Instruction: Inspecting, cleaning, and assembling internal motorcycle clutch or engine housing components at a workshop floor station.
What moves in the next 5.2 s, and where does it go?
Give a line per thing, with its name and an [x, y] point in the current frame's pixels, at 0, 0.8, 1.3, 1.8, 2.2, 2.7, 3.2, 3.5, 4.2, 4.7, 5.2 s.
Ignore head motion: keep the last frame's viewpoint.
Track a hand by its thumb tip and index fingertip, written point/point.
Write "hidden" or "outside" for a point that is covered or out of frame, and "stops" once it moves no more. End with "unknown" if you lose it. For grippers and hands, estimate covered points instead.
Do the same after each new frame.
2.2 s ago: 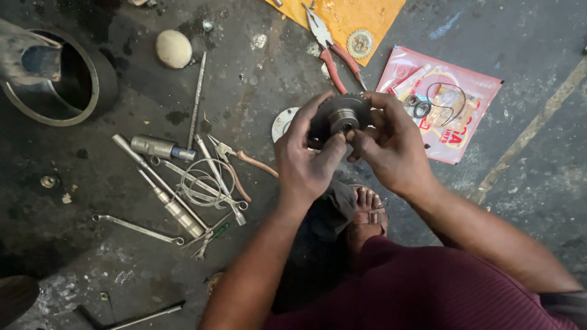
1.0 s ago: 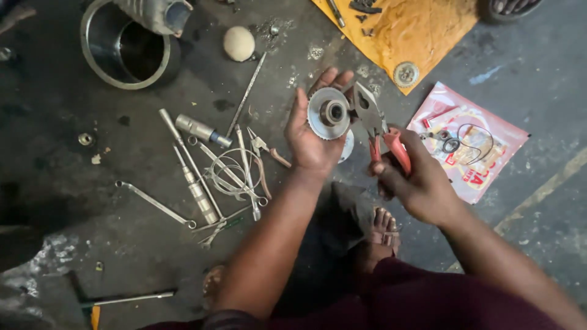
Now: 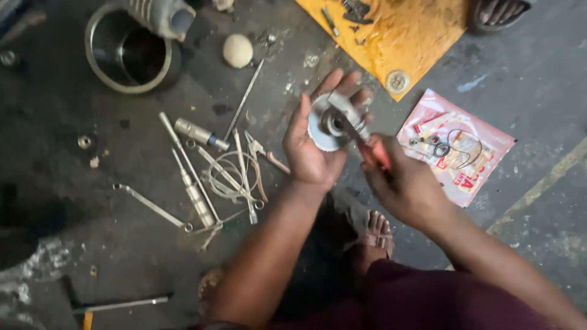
toothed metal gear with hub: [331, 122] [334, 120] [341, 114] [400, 103] [446, 105] [483, 105] [402, 141] [425, 186] [478, 175] stops
red-handled combination pliers: [363, 141] [375, 131] [383, 132] [382, 126] [381, 120] stops
round silver cover plate: [351, 138] [351, 138] [351, 138] [351, 138] [351, 138] [351, 138] [351, 138] [351, 138] [355, 132] [356, 139] [319, 150]
dark grey rag: [345, 220] [345, 220] [345, 220] [345, 220] [345, 220] [345, 220] [345, 220] [345, 220] [355, 199] [396, 144] [340, 128]
left hand: [297, 96]/[335, 74] [297, 94]/[337, 70] [295, 106]/[333, 60] [336, 114]/[354, 96] [362, 115]/[377, 99] [372, 114]/[377, 83] [345, 130]/[358, 116] [382, 191]/[378, 191] [331, 153]/[308, 105] [326, 123]/[322, 117] [308, 117]/[307, 112]
right hand: [368, 167]/[377, 136] [371, 163]/[382, 137] [386, 157]/[398, 131] [377, 140]/[392, 109] [420, 136]/[427, 115] [421, 142]/[433, 126] [359, 166]/[372, 143] [401, 200]/[410, 173] [354, 208]/[361, 188] [389, 161]/[397, 153] [343, 157]/[332, 150]

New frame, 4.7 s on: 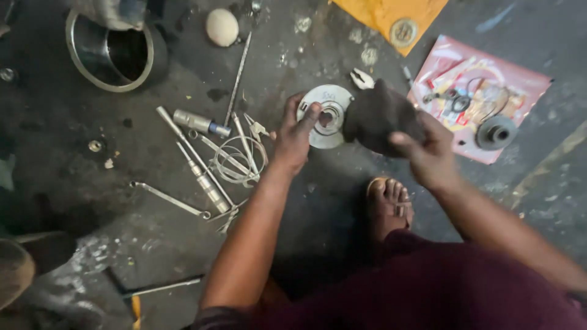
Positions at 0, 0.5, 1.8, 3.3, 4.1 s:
round silver cover plate: [327, 116] [273, 129] [268, 152] [273, 200] [297, 195]
dark grey rag: [382, 120] [314, 109] [320, 120] [259, 121] [245, 152]
left hand: [315, 105]/[313, 101] [289, 101]/[293, 97] [306, 136]/[301, 98] [300, 156]/[304, 136] [287, 147]/[285, 116]
right hand: [385, 140]/[394, 132] [335, 141]/[320, 134] [337, 157]/[327, 137] [317, 154]/[299, 137] [308, 138]/[276, 125]

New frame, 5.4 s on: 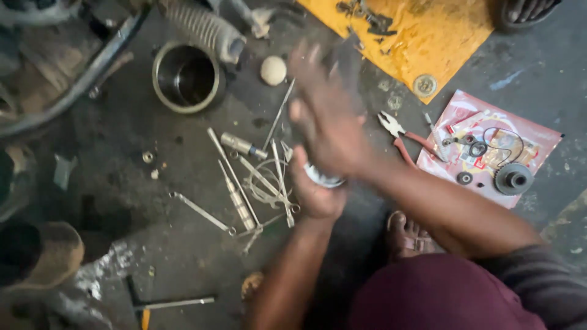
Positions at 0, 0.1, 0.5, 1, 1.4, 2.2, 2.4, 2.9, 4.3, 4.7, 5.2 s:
round silver cover plate: [323, 171] [289, 154] [319, 158] [299, 145] [293, 140] [318, 159] hidden hidden [280, 134] [290, 138] [290, 139]
dark grey rag: [341, 82] [314, 138] [317, 82] [314, 120] [317, 140] [387, 169] [329, 176] [313, 177] [330, 170] [309, 140] [362, 127]
left hand: [291, 144]/[326, 110] [264, 145]/[294, 105] [279, 144]/[307, 108] [279, 146]/[280, 105] [258, 140]/[268, 99] [275, 127]/[305, 129] [313, 132]/[323, 145] [301, 128]/[316, 136] [256, 118]/[280, 125] [245, 122]/[285, 103] [258, 125]/[280, 109]
right hand: [294, 116]/[295, 67] [304, 156]/[295, 117] [287, 118]/[278, 77] [295, 109]/[304, 93] [318, 183]/[309, 175] [412, 141]/[414, 129] [328, 195]/[326, 174] [310, 170]/[308, 144] [358, 181]/[346, 167] [321, 151]/[303, 136] [368, 161]/[352, 140]

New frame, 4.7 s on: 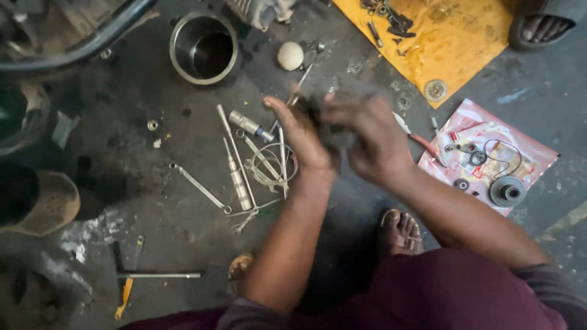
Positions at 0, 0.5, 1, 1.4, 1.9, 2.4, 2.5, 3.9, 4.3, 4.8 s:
round silver cover plate: [310, 124] [310, 124] [319, 135] [353, 119] [354, 133] [342, 120] [346, 133] [328, 143] [351, 151] [377, 152]
dark grey rag: [338, 124] [390, 117] [334, 144] [336, 159] [362, 97] [363, 116] [358, 94] [352, 251] [435, 214] [435, 214]
left hand: [267, 102]/[309, 87] [279, 106]/[303, 93] [285, 120]/[311, 107] [314, 117]/[342, 79] [329, 115]/[352, 112] [326, 106]/[312, 84] [333, 115]/[321, 93] [323, 123]/[336, 118] [350, 129]/[364, 123] [363, 137]/[377, 138]
right hand: [343, 139]/[328, 120] [388, 155]/[376, 132] [361, 168]/[343, 155] [362, 174]/[352, 157] [378, 114]/[366, 71] [385, 137]/[386, 106] [374, 104]/[368, 62] [354, 240]/[334, 231] [390, 199]/[376, 179] [379, 184]/[389, 152]

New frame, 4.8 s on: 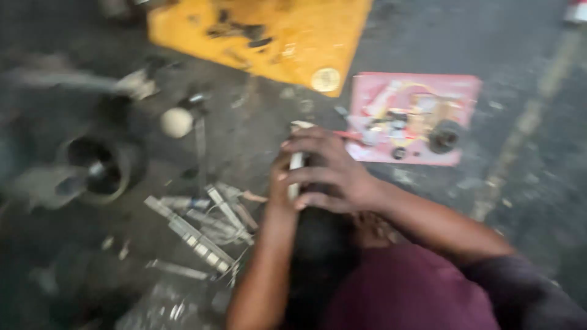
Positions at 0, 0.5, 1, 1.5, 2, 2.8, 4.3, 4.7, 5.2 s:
round silver cover plate: [297, 160] [352, 170] [365, 153] [392, 164] [401, 153] [462, 160] [424, 185] [418, 187] [429, 192]
thin black O-ring: [428, 103] [428, 103] [490, 93] [420, 160] [421, 142] [492, 149] hidden hidden hidden
left hand: [288, 145]/[306, 136] [335, 155]/[337, 149] [344, 149]/[344, 139] [387, 179]/[385, 164] [388, 166]/[371, 153] [404, 172]/[377, 162] [372, 143]/[374, 123] [370, 138]/[372, 139] [391, 148]/[381, 149]
right hand: [298, 201]/[287, 171] [423, 120]/[435, 110] [481, 103]/[482, 101] [415, 175]/[414, 168] [426, 169]/[422, 158] [464, 170]/[467, 165] [444, 203]/[432, 201] [423, 198]/[429, 185] [431, 237]/[437, 177]

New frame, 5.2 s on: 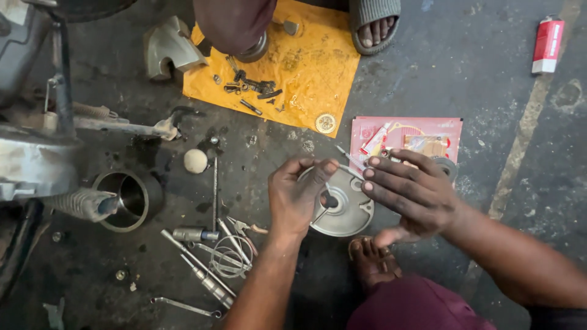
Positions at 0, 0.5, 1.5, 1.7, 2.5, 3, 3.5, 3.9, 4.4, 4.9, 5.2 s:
round silver cover plate: [336, 200] [344, 196] [322, 164] [339, 173] [396, 96] [393, 97] [393, 97] [393, 97] [399, 106] [398, 111] [378, 110]
dark grey rag: [322, 217] [322, 217] hidden hidden [325, 192] [315, 194] [325, 204] hidden hidden hidden hidden
black ring oil seal: [365, 141] [365, 141] [365, 141] [365, 141] [365, 141] [365, 141] [368, 119] [412, 93] [399, 101] [399, 102] [377, 98]
left hand: [330, 164]/[325, 166] [339, 174]/[331, 172] [301, 173]/[321, 140] [333, 190]/[335, 148] [339, 203]/[322, 179] [316, 202]/[311, 187] [317, 207]/[318, 191] [333, 211]/[328, 185] [387, 138]/[373, 124] [389, 125]/[382, 123] [361, 124]/[367, 128]
right hand: [371, 243]/[367, 186] [368, 211]/[372, 171] [331, 200]/[343, 131] [333, 214]/[341, 148] [389, 125]/[381, 78] [401, 111]/[400, 99] [366, 138]/[363, 121] [421, 101]/[419, 93] [406, 116]/[410, 104] [396, 139]/[402, 103] [392, 130]/[392, 112]

